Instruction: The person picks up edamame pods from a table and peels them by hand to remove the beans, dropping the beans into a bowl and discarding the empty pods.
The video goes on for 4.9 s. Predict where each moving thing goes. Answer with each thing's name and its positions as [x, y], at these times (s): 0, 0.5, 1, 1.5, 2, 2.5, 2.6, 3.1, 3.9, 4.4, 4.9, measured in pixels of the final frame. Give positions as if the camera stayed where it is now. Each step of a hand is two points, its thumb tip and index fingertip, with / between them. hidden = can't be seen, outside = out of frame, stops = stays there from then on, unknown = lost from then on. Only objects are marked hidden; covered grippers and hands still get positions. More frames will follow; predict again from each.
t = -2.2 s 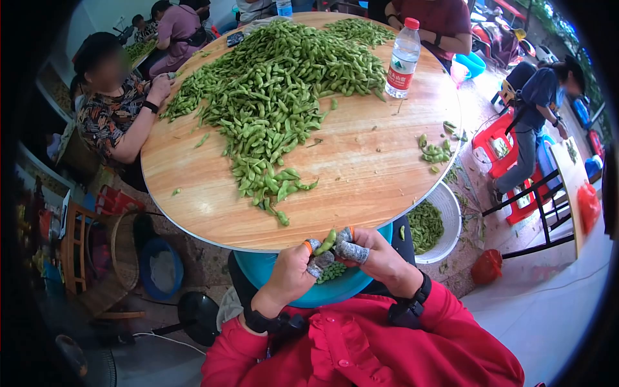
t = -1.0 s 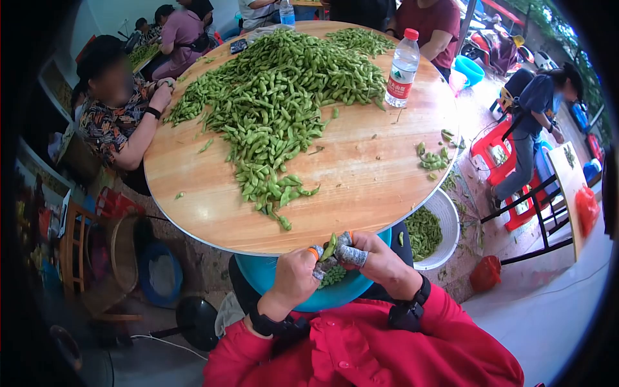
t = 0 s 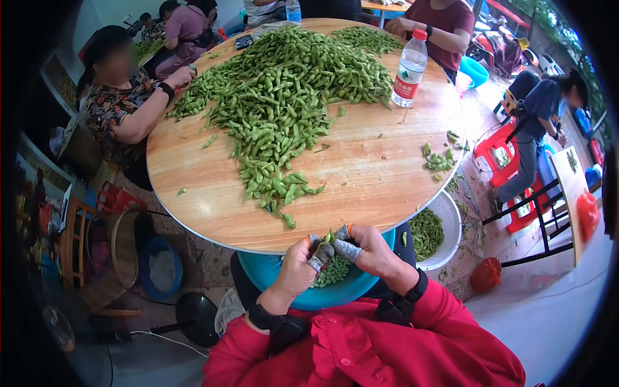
green edamame pod: [327, 238] [319, 250] [324, 255] [357, 257] hidden hidden hidden hidden hidden hidden hidden
green edamame pod: hidden hidden hidden hidden hidden [289, 175] [295, 188] [334, 225] [332, 236] [334, 239] [332, 250]
left hand: [330, 247]/[331, 247] [317, 257]/[326, 251] [324, 259]/[325, 254] [333, 271]/[340, 256] [294, 176]/[299, 171] [296, 170]/[295, 169] [299, 181]/[299, 181] [328, 231]/[329, 229] [326, 241]/[327, 236] [326, 248]/[328, 235] [328, 253]/[331, 258]
right hand: [335, 247]/[332, 247] [332, 258]/[330, 253] [340, 264]/[338, 258] [372, 260]/[374, 254] [420, 237]/[423, 232] [351, 230]/[347, 215] [342, 223]/[338, 208] [342, 227]/[337, 227] [336, 239]/[335, 239] [340, 242]/[334, 240] [339, 257]/[337, 253]

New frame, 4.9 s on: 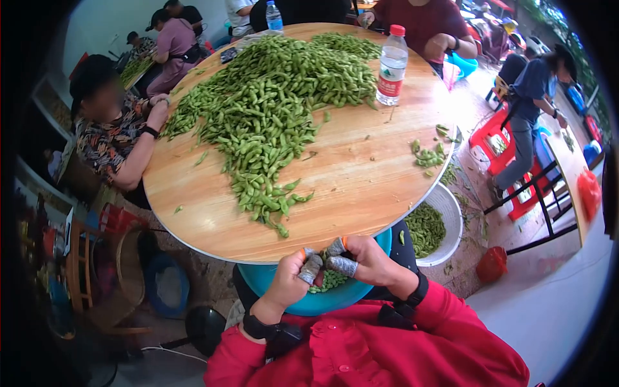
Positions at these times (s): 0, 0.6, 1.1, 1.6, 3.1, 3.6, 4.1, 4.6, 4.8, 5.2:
green edamame pod: hidden hidden [308, 206] [321, 217] [332, 233] [331, 238] [329, 247] [329, 259] [358, 257] hidden
left hand: [320, 260]/[324, 264] [290, 184]/[289, 175] [305, 202]/[306, 201] [319, 224]/[318, 213] [323, 240]/[319, 237] [324, 246]/[318, 245] [323, 258]/[323, 242] [327, 267]/[331, 263] [329, 275]/[338, 268] [291, 204]/[279, 195]
right hand: [331, 263]/[328, 260] [440, 230]/[444, 227] [343, 228]/[338, 212] [326, 215]/[318, 207] [340, 241]/[333, 241] [335, 243]/[334, 247] [335, 250]/[332, 250] [338, 270]/[335, 265] [364, 264]/[362, 259] [412, 235]/[410, 223]

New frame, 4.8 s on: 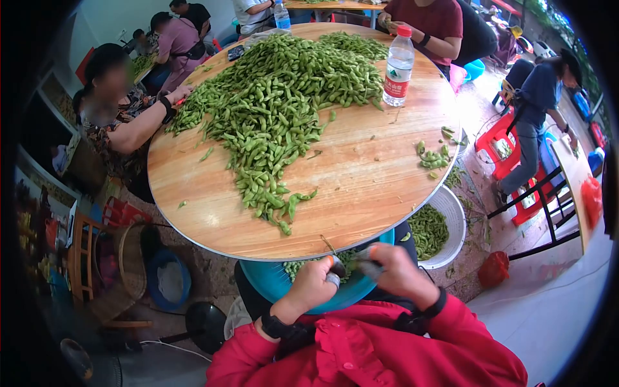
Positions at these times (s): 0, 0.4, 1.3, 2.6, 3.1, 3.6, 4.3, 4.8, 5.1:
green edamame pod: hidden hidden hidden [336, 243] [336, 248] [332, 248] [329, 251] stops
left hand: [331, 274]/[340, 266] [294, 201]/[283, 192] [278, 218]/[284, 212] [331, 255]/[334, 250] [329, 266]/[325, 250] [328, 258]/[325, 257] [326, 266]/[319, 254] [325, 261]/[321, 256] [318, 255]/[322, 255]
right hand: [366, 264]/[364, 258] [414, 236]/[412, 224] [425, 201]/[415, 196] [351, 247]/[341, 230] [346, 245]/[339, 252] [343, 250]/[338, 251] [338, 244]/[333, 250] [330, 257]/[326, 257] [328, 258]/[326, 253]

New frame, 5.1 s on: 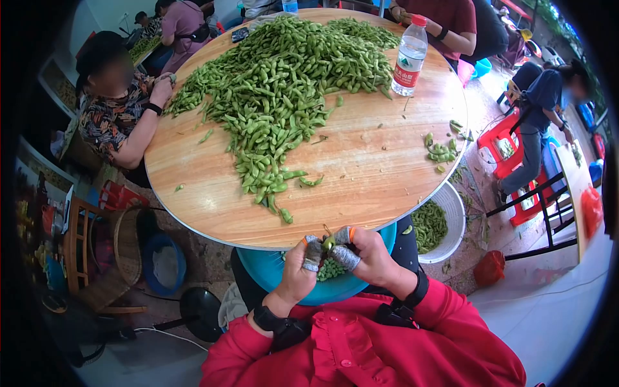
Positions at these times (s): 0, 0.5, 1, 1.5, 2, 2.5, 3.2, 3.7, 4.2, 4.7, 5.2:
green edamame pod: [329, 242] [326, 240] [323, 246] [328, 255] hidden hidden hidden hidden hidden hidden hidden
plump green edamame pod: [286, 216] [286, 216] [286, 216] [286, 216] [295, 205] [307, 214] [326, 228] [340, 249] [337, 241] [339, 240] [356, 247]
left hand: [321, 247]/[324, 247] [315, 244]/[322, 248] [310, 236]/[325, 249] [320, 258]/[330, 255] [282, 212]/[282, 207] [314, 266]/[324, 257] [322, 230]/[327, 233] [335, 252]/[336, 257] [332, 246]/[329, 237] [322, 255]/[325, 246] [339, 266]/[343, 254]
right hand: [332, 250]/[329, 245] [327, 255]/[328, 247] [330, 259]/[327, 248] [339, 259]/[338, 253] [425, 225]/[425, 214] [319, 222]/[309, 207] [338, 239]/[330, 217] [356, 239]/[343, 235] [358, 239]/[354, 234] [349, 239]/[344, 247] [364, 240]/[362, 247]

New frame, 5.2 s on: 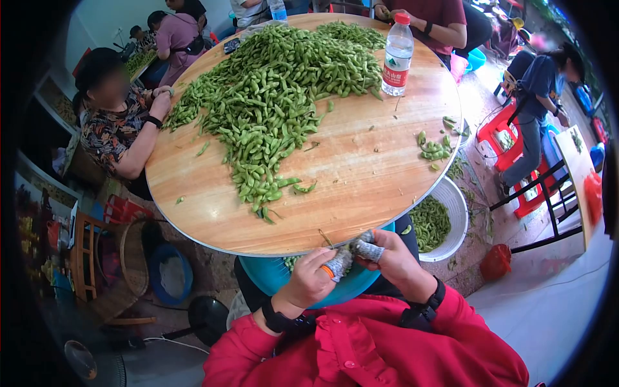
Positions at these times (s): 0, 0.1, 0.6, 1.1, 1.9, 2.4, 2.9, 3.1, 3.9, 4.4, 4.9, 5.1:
curved green edamame pod: [305, 189] [305, 189] [312, 198] [320, 208] [335, 241] [333, 243] [330, 243] [328, 250] [330, 252] [326, 255] [320, 246] [316, 244]
left hand: [335, 270]/[337, 258] [344, 270]/[347, 258] [316, 203]/[306, 190] [312, 219]/[314, 213] [326, 259]/[323, 247] [323, 265]/[320, 252] [328, 257]/[324, 247] [328, 253]/[324, 245] [331, 265]/[328, 253] [325, 258]/[325, 255] [302, 238]/[311, 238] [292, 233]/[299, 233]
right hand: [356, 243]/[355, 250] [372, 240]/[367, 243] [455, 221]/[457, 215] [353, 223]/[344, 216] [341, 241]/[337, 247] [341, 242]/[339, 250] [338, 245]/[334, 248] [336, 251]/[334, 251] [337, 255]/[334, 253] [334, 259]/[332, 258] [339, 247]/[337, 247] [342, 247]/[341, 242]

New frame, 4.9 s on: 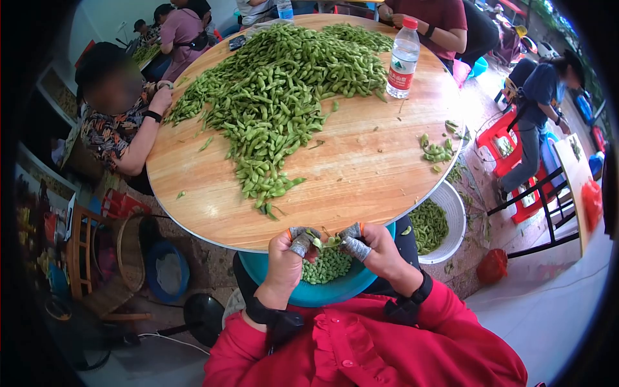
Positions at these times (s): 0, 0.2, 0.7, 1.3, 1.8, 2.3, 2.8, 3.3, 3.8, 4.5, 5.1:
curved green edamame pod: [325, 243] [321, 241] [322, 241] [323, 236] [336, 243] [337, 246] [332, 249] [325, 246] [329, 257] [334, 260] hidden
left hand: [307, 234]/[316, 234] [297, 229]/[304, 230] [309, 232]/[316, 232] [319, 239]/[320, 232] [330, 244]/[338, 241] [323, 254]/[326, 244] [323, 257]/[327, 250] [312, 251]/[318, 243] [328, 265]/[332, 250] [325, 264]/[329, 255] [323, 240]/[320, 230]
right hand: [343, 244]/[342, 245] [347, 244]/[346, 239] [331, 241]/[327, 237] [335, 235]/[331, 229] [421, 233]/[421, 221] [347, 251]/[342, 241] [344, 253]/[342, 253] [340, 251]/[338, 249] [337, 262]/[332, 253] [345, 262]/[339, 262] [437, 209]/[446, 207]

